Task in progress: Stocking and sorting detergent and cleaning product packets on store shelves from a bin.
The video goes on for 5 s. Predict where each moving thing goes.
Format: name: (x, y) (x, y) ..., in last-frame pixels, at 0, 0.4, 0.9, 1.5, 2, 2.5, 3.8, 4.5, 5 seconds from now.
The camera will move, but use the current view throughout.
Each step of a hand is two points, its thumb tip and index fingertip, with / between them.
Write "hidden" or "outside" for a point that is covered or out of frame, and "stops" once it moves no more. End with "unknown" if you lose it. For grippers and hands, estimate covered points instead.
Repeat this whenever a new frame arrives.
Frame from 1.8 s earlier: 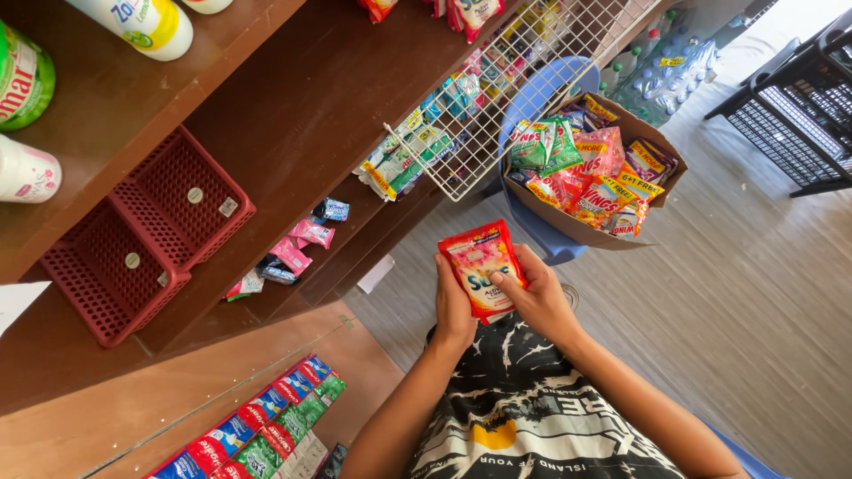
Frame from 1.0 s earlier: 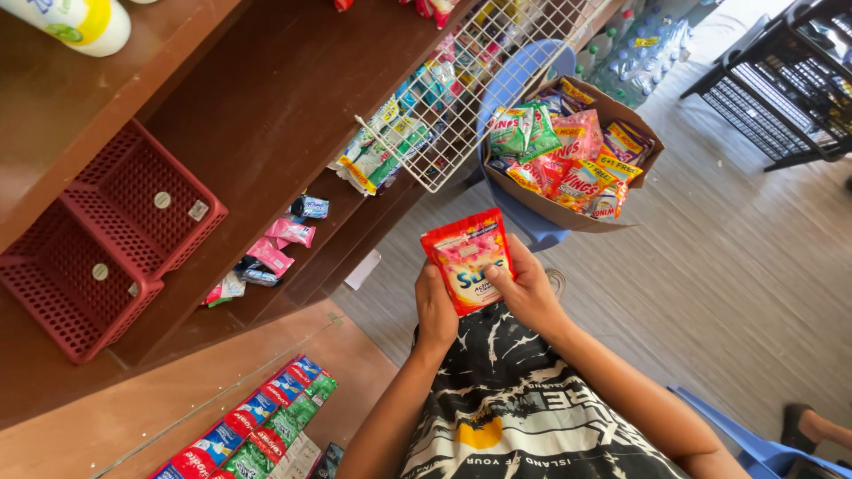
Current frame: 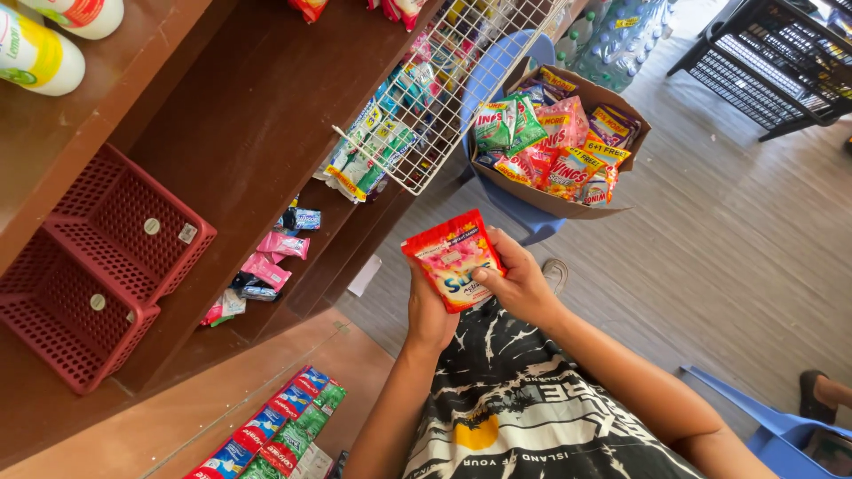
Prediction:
red-orange Surf detergent sachet strip: (455, 261) (459, 257) (468, 248) (395, 244) (421, 276) (434, 265) (494, 250) (441, 258) (427, 313)
left hand: (407, 258)/(452, 235) (396, 263)/(447, 218) (489, 263)/(459, 231) (380, 238)/(362, 220) (375, 264)/(384, 247) (385, 256)/(388, 245) (444, 257)/(466, 243) (393, 244)/(426, 227) (383, 322)/(386, 273)
right hand: (472, 270)/(467, 240) (472, 270)/(476, 245) (485, 254)/(486, 240) (475, 287)/(470, 276) (462, 293)/(484, 286) (489, 275)/(511, 268) (505, 269)/(524, 240) (491, 304)/(479, 287) (467, 279)/(462, 266)

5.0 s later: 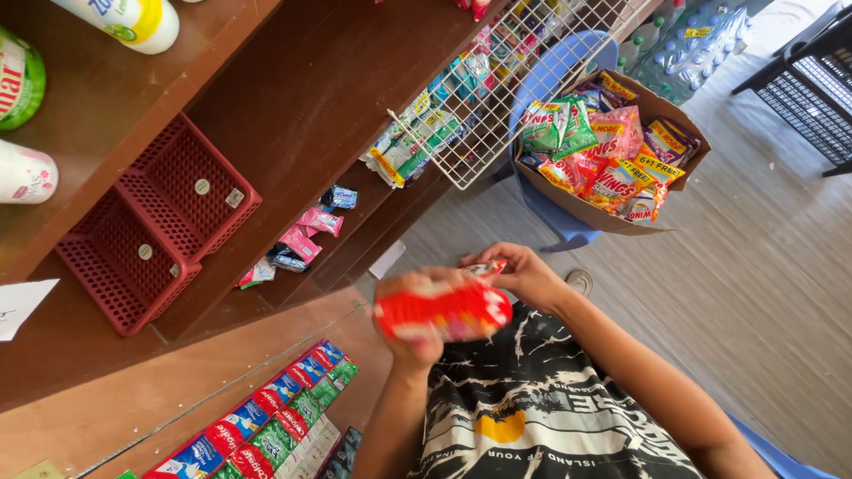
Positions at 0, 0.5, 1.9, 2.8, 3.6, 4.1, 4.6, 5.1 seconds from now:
red-orange Surf detergent sachet strip: (443, 310) (416, 246) (446, 258) (509, 276) (492, 286) (505, 275) (547, 264) (543, 219)
left hand: (403, 315)/(407, 268) (308, 278)/(328, 222) (375, 273)/(398, 238) (500, 290)/(493, 258) (446, 260)/(501, 254) (461, 250)/(494, 249) (505, 244)/(545, 237) (543, 215)/(523, 206)
right hand: (483, 279)/(480, 265) (521, 265)/(526, 218) (522, 232)/(520, 221) (541, 249)/(506, 234) (486, 283)/(508, 239) (506, 305)/(518, 260) (563, 289)/(568, 244) (601, 255)/(595, 205)

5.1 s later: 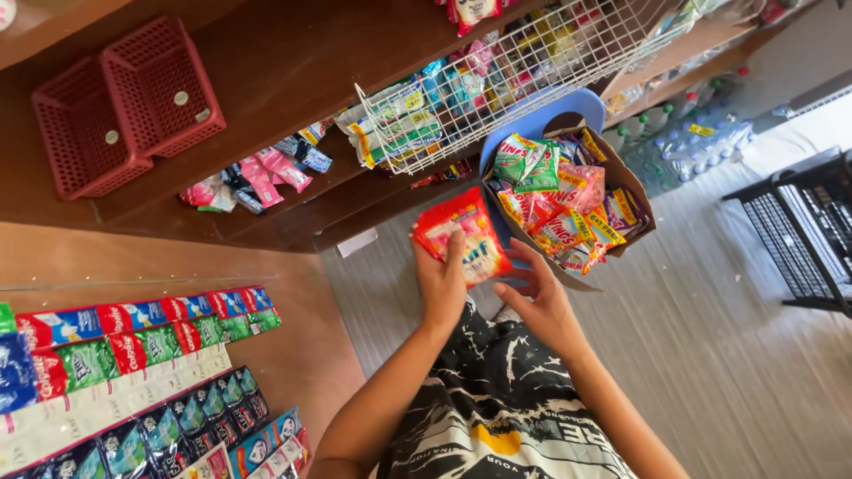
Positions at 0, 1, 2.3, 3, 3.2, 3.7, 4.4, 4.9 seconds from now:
red-orange Surf detergent sachet strip: (462, 239) (426, 34) (447, 24) stops
green Wings detergent sachet strip: (527, 162) (527, 162) (527, 162) (527, 162) (527, 162) (527, 162) (574, 190) (635, 209)
left hand: (456, 233)/(447, 221) (409, 12)/(406, 12) (617, 191)/(627, 186) (717, 309)/(728, 266) (686, 309)/(697, 271) (562, 203)/(556, 188) (557, 205)/(531, 185) (622, 218)/(589, 195)
right hand: (496, 289)/(511, 244) (500, 191)/(510, 165) (609, 241)/(623, 197) (704, 280)/(655, 257) (751, 289)/(683, 267) (728, 322)/(715, 326) (688, 314)/(670, 304) (645, 297)/(650, 273)

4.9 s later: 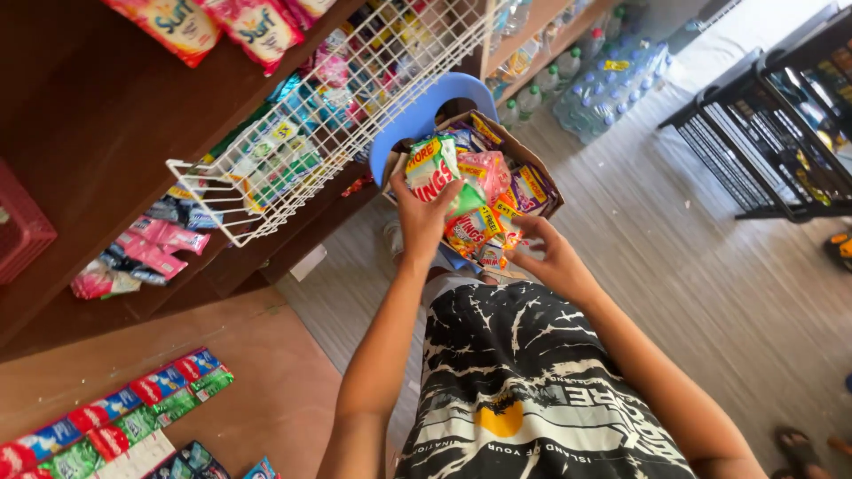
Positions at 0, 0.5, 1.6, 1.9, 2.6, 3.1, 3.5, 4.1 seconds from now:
green Wings detergent sachet strip: (438, 176) (475, 227) (487, 243) (491, 248) (471, 245) (470, 243) (449, 244) (382, 322)
left hand: (457, 181)/(425, 166) (446, 213)/(427, 197) (445, 233)/(456, 218) (439, 235)/(456, 221) (411, 234)/(415, 212) (447, 247)/(422, 225) (429, 277)/(400, 244) (319, 328)/(306, 321)
right hand: (510, 253)/(513, 224) (508, 248)/(499, 233) (507, 245)/(505, 223) (510, 250)/(506, 215) (504, 248)/(498, 246) (486, 261)/(482, 234) (475, 284)/(460, 255) (366, 370)/(325, 313)

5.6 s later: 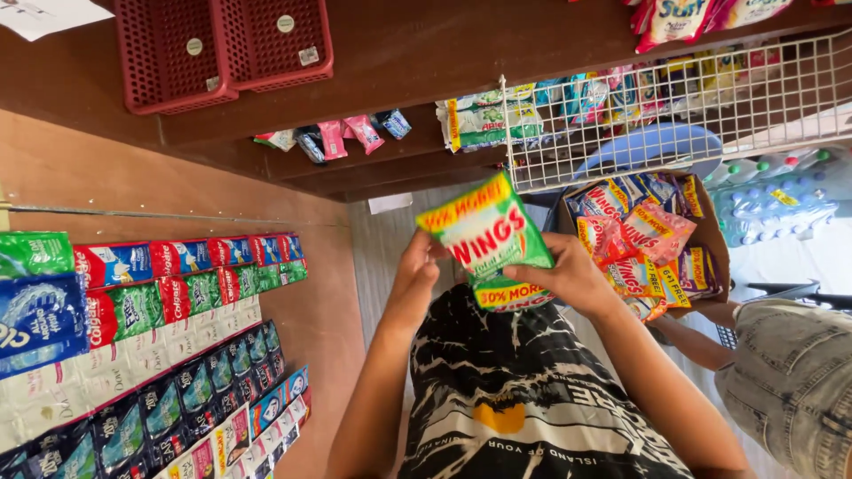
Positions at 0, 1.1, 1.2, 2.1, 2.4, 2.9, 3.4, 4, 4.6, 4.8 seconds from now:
green Wings detergent sachet strip: (487, 239) (459, 234) (480, 237) (518, 245) (527, 244) (551, 260) (569, 239) (576, 30) hidden hidden
left hand: (436, 254)/(451, 222) (419, 217)/(402, 202) (445, 224)/(431, 206) (485, 241)/(487, 215) (476, 225)/(507, 218) (479, 247)/(521, 220) (545, 233)/(517, 214) (558, 92)/(515, 49) outside outside
right hand: (511, 276)/(507, 257) (533, 289)/(537, 245) (547, 273)/(554, 237) (516, 286)/(526, 245) (529, 287)/(571, 227) (566, 321)/(606, 251) (586, 286)/(597, 233) (593, 154)/(616, 108) (605, 157)/(623, 120) (603, 160)/(617, 125)

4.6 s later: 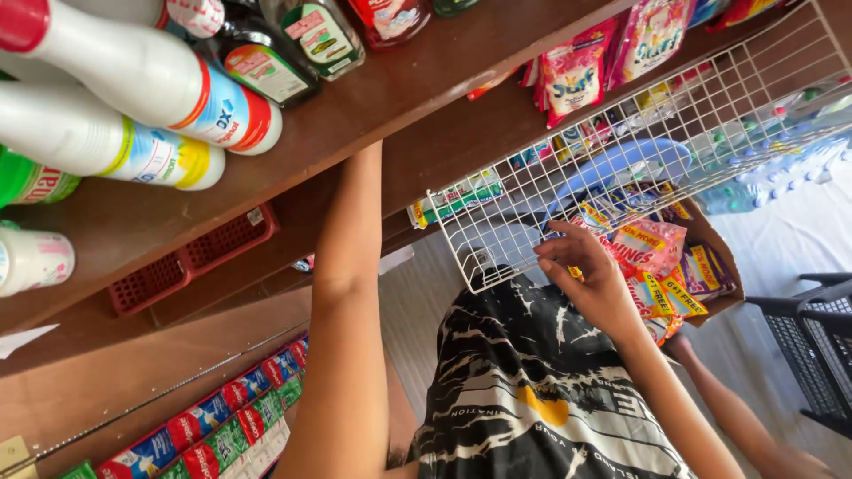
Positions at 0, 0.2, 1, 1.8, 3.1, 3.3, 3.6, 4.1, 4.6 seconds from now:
orange Wings Solve detergent sachet strip: (647, 295) (647, 295) (647, 295) (647, 295) (626, 284) (638, 282) (670, 263) (711, 293) (692, 323)
left hand: (411, 59)/(397, 41) (413, 54)/(399, 32) (554, 225)/(542, 195) (627, 349)/(622, 322) (644, 365)/(627, 344) (634, 366)/(619, 345) (633, 363)/(619, 343) (693, 350)/(658, 306) (711, 369)/(687, 347)
right hand: (546, 266)/(552, 225) (545, 268)/(548, 230) (584, 316)/(595, 279) (631, 352)/(619, 323) (657, 301)/(656, 288) (675, 297)/(669, 286) (709, 292)/(706, 280) (774, 308)/(767, 300) (766, 314)/(754, 301)

